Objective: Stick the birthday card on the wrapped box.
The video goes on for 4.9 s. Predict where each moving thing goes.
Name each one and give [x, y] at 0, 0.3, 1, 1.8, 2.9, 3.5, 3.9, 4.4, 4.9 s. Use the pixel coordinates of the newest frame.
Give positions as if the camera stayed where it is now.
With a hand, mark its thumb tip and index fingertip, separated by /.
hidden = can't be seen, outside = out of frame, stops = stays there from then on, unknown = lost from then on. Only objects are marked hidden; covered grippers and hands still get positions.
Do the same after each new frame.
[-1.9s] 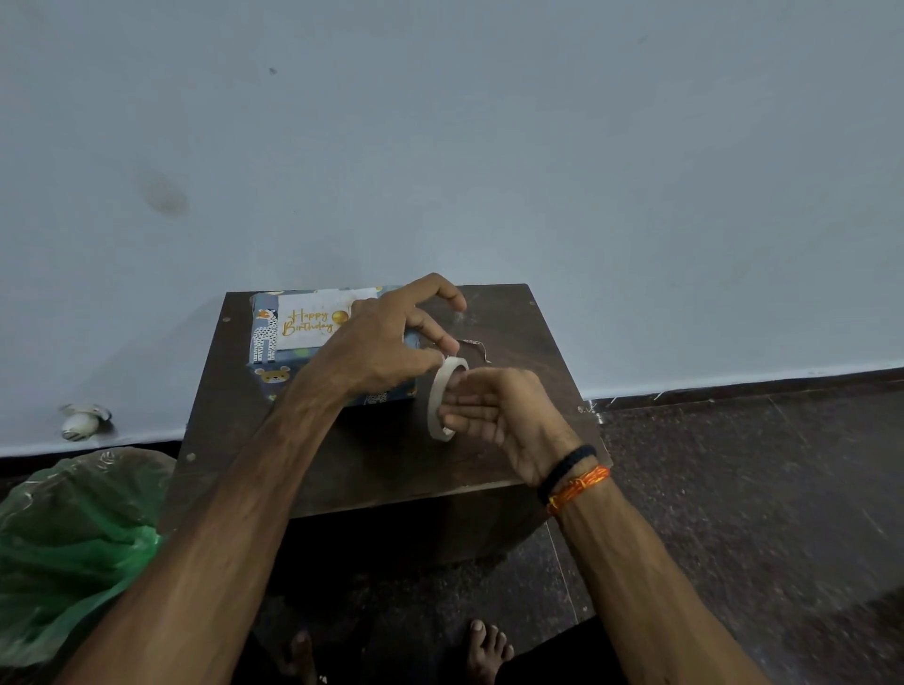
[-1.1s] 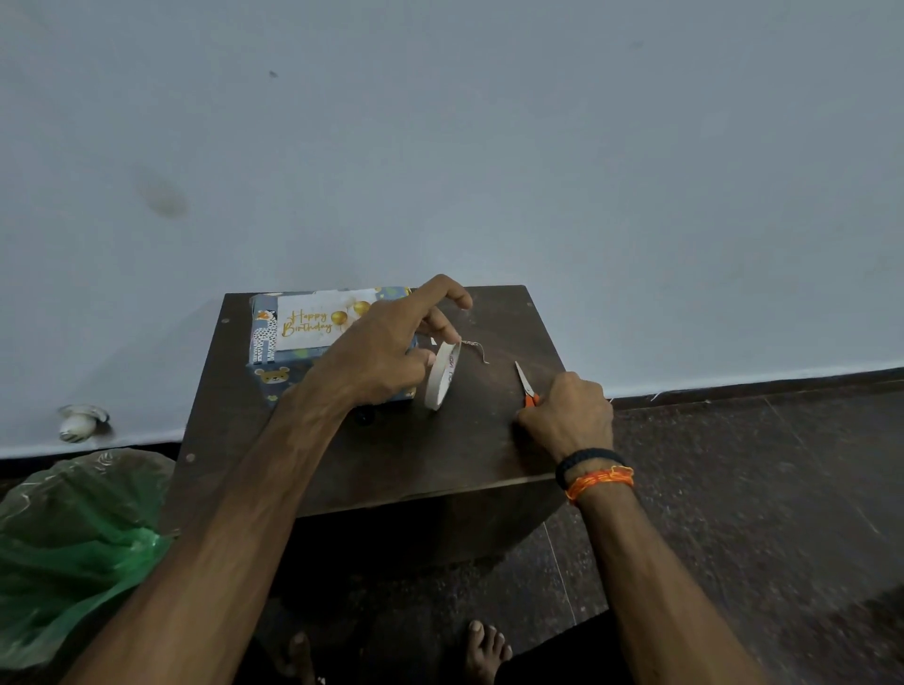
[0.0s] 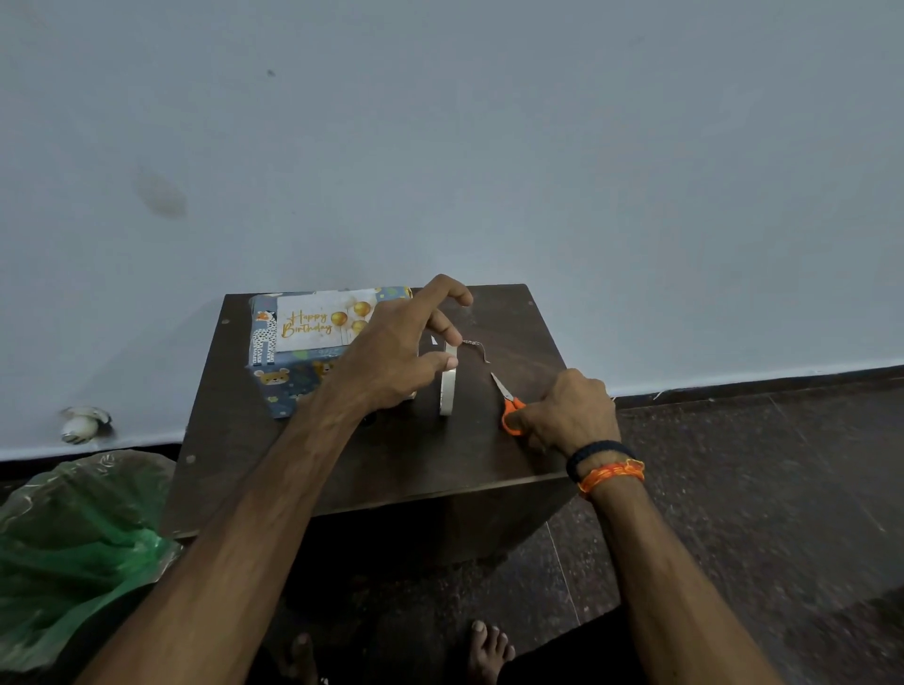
roll of clear tape: [448, 381] [447, 381] [449, 384] [448, 384] [452, 382] [464, 374] [457, 362] [451, 378] [453, 400]
orange-handled scissors: [510, 404] [490, 387] [490, 373] [499, 386] hidden hidden hidden hidden hidden
small piece of clear tape: hidden hidden hidden [470, 317] [475, 316] [458, 307] [447, 312] [447, 315] [439, 292]
left hand: [458, 361]/[469, 303] [458, 361]/[467, 302] [461, 367]/[471, 306] [461, 369]/[473, 307] [467, 365]/[479, 304] [462, 338]/[460, 297] [459, 337]/[439, 297] [450, 347]/[443, 299] [429, 333]/[432, 283]
right hand: [505, 419]/[536, 421] [477, 395]/[496, 421] [482, 394]/[510, 403] [496, 411]/[524, 424] [457, 390]/[447, 377] [466, 380]/[459, 374] [476, 351]/[456, 358] [470, 359]/[457, 367] [480, 389]/[484, 404]

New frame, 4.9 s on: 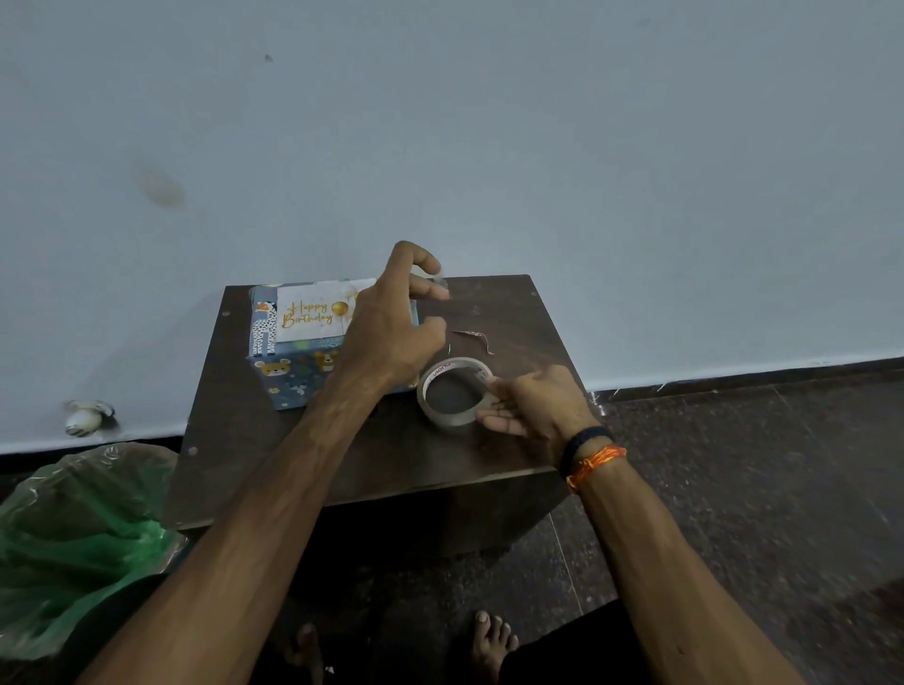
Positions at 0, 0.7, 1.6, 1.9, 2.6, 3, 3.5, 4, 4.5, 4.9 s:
small piece of clear tape: [441, 281] [460, 304] [451, 304] [422, 312] [384, 315] [379, 318] [375, 324] [372, 326] hidden hidden
left hand: [432, 323]/[434, 272] [427, 320]/[447, 292] [391, 300]/[417, 256] [326, 296]/[339, 273] [352, 318]/[346, 301] [352, 317]/[347, 301] [353, 317]/[346, 300] [350, 330]/[358, 310] [341, 321]/[383, 324] [339, 331]/[386, 325]
right hand: [483, 380]/[487, 395] [535, 363]/[526, 373] [459, 316]/[453, 323] [433, 322]/[428, 324] [383, 316]/[392, 328] [376, 320]/[392, 331] [373, 319]/[399, 331] [368, 315]/[404, 335] [402, 307]/[401, 324] [406, 308]/[407, 325]

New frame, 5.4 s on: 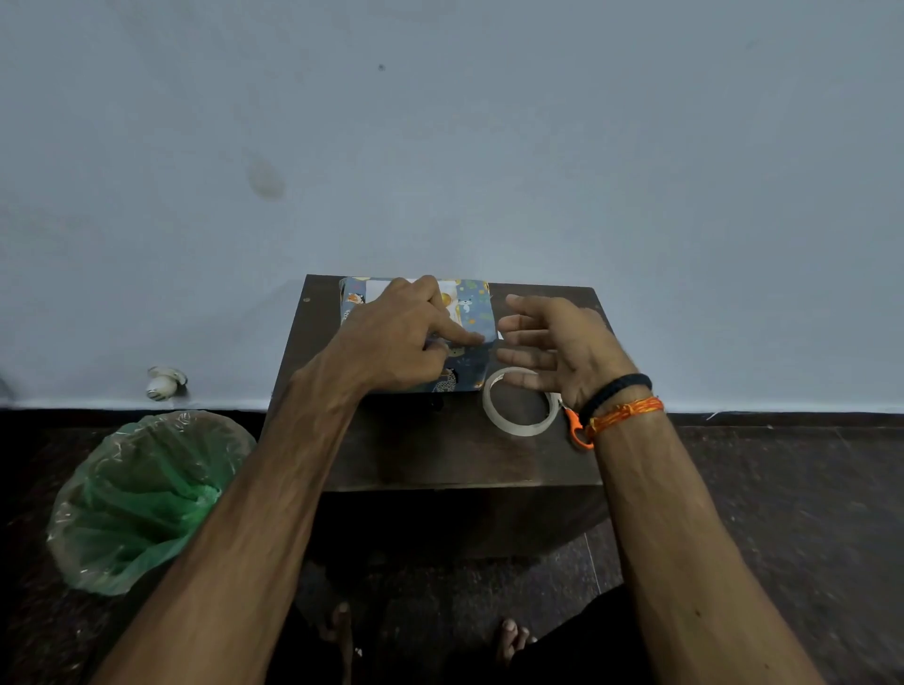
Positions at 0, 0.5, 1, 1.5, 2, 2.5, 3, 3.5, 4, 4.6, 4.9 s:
roll of clear tape: [520, 401] [520, 401] [535, 401] [539, 384] [546, 373] [533, 374] [535, 380] stops
left hand: [438, 337]/[487, 329] [446, 330]/[482, 292] [557, 424]/[535, 398] [550, 407]/[543, 408] [541, 379]/[539, 379] [518, 338]/[529, 329] [523, 335]/[529, 342] [513, 357]/[535, 342] [528, 340]/[538, 339] [522, 329]/[532, 330] [534, 321]/[544, 320]
right hand: [506, 304]/[501, 328] [575, 364]/[560, 370] [590, 399]/[588, 407] [585, 395]/[581, 400] [551, 378]/[549, 383] [548, 387]/[541, 382] [550, 387]/[544, 386] [549, 387]/[545, 388] [545, 387]/[540, 388] [542, 380]/[540, 386] [541, 379]/[541, 383]

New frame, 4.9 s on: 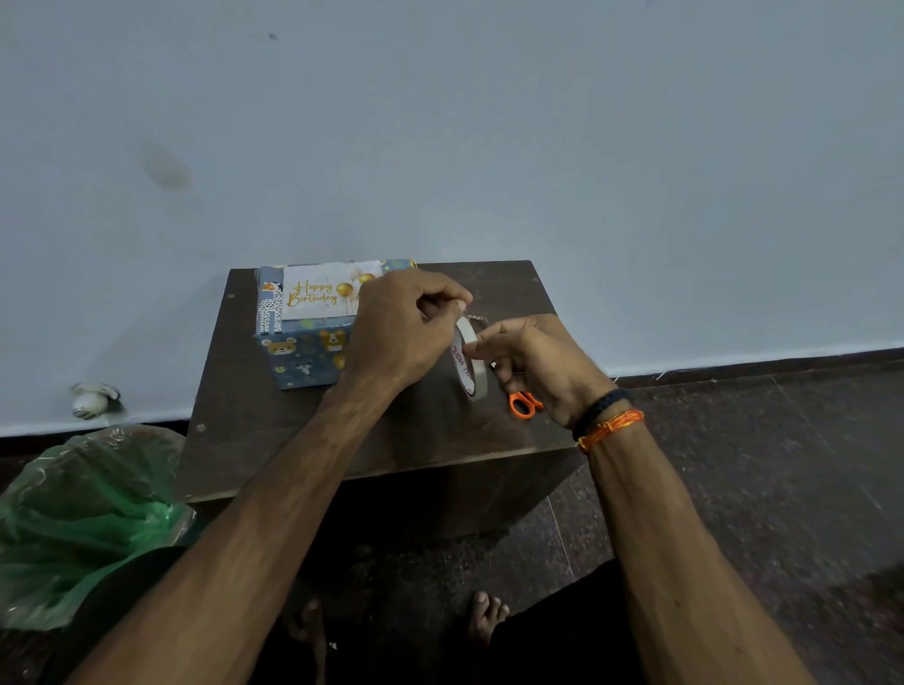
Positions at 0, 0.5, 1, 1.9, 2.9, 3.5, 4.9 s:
roll of clear tape: [469, 359] [480, 378] [478, 369] [465, 368] stops
orange-handled scissors: [523, 401] [523, 401] [523, 401] [523, 401] [515, 390] [517, 371] [524, 352]
left hand: [456, 296]/[467, 294] [473, 292]/[483, 287] [443, 301]/[478, 288] [484, 338]/[490, 282] [485, 343]/[498, 283] [480, 342]/[499, 285] [483, 344]/[506, 287]
right hand: [470, 354]/[471, 358] [471, 349]/[473, 357] [474, 333]/[475, 354] [484, 345]/[465, 349] [525, 398]/[548, 384] [511, 386]/[530, 399] [523, 374]/[529, 380]

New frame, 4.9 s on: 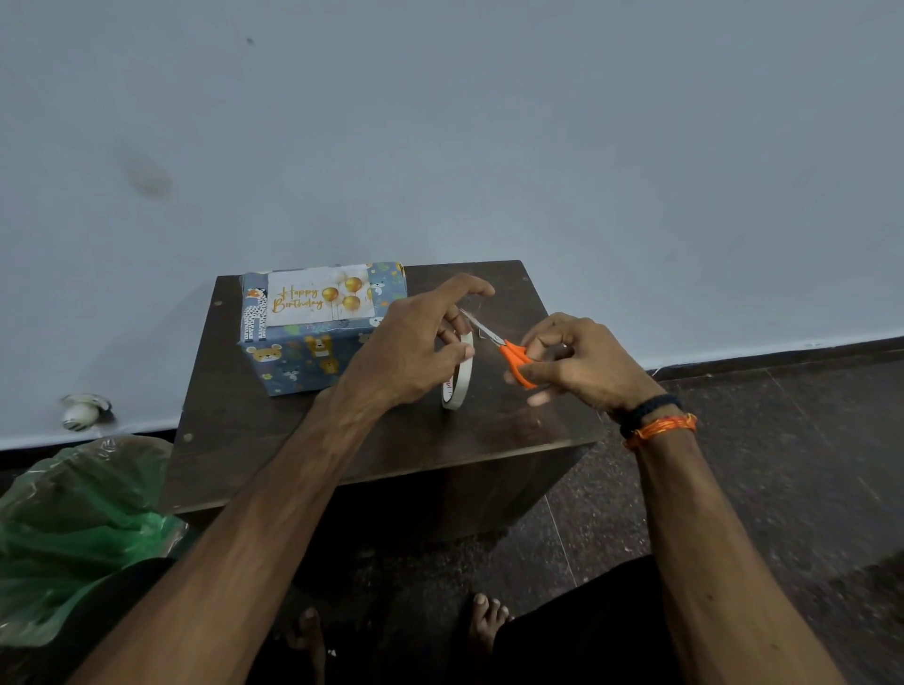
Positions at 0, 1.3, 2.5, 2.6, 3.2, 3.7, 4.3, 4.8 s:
roll of clear tape: [458, 371] [461, 373] [469, 344] [469, 341] [470, 321] [484, 319] [473, 326] [469, 355]
orange-handled scissors: [510, 352] [521, 383] [506, 401] stops
small piece of clear tape: hidden [472, 298] [459, 291] [454, 290] [426, 290] hidden hidden [421, 286]
left hand: [470, 345]/[491, 287] [475, 346]/[485, 285] [470, 317]/[461, 279] [467, 317]/[455, 277] [464, 309]/[428, 277] [474, 316]/[441, 288] [470, 318]/[431, 286] [431, 306]/[423, 272]
right hand: [512, 374]/[518, 380] [537, 386]/[533, 387] [480, 372]/[468, 358] [478, 369]/[469, 356] [474, 338]/[458, 330] [483, 310]/[475, 325] [479, 311]/[470, 328] [501, 337]/[484, 344]

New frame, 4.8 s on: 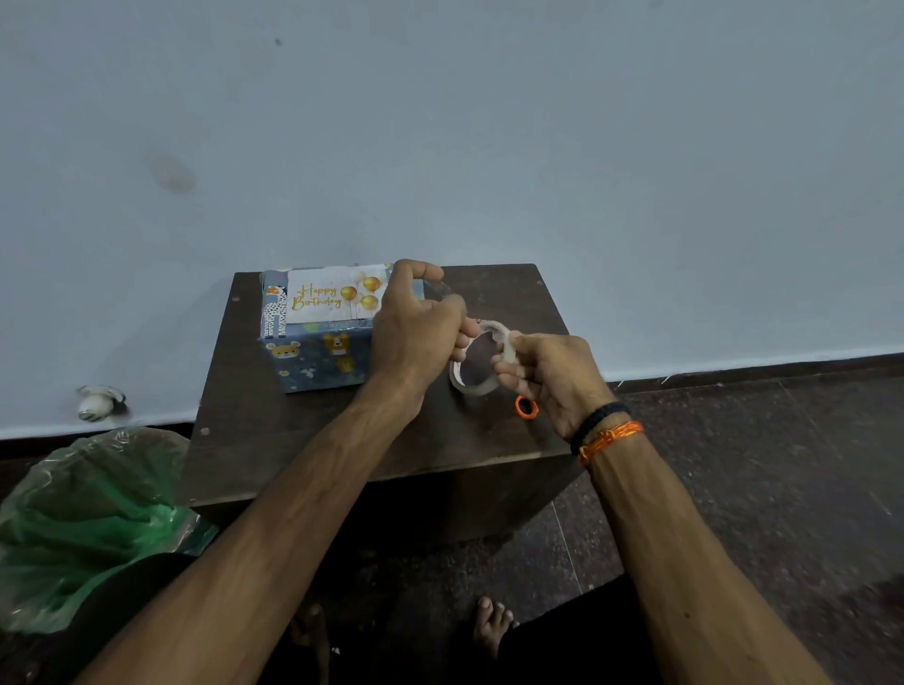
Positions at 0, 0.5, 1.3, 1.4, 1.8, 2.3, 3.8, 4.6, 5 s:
roll of clear tape: [482, 357] [479, 378] [472, 381] stops
small piece of clear tape: [439, 288] [462, 303] [460, 304] [458, 303] [454, 287] [380, 271] [298, 275] stops
left hand: [449, 308]/[442, 273] [440, 315]/[463, 297] [436, 315]/[461, 292] [433, 314]/[459, 293] [397, 284]/[402, 235] [321, 294]/[297, 273] [324, 294]/[277, 275] stops
right hand: [517, 340]/[500, 347] [521, 340]/[518, 377] [468, 310]/[473, 311] [467, 310]/[470, 315] [467, 304]/[465, 305] [396, 277]/[387, 270] [310, 272]/[309, 276] [306, 276]/[318, 282] [276, 274]/[339, 270]

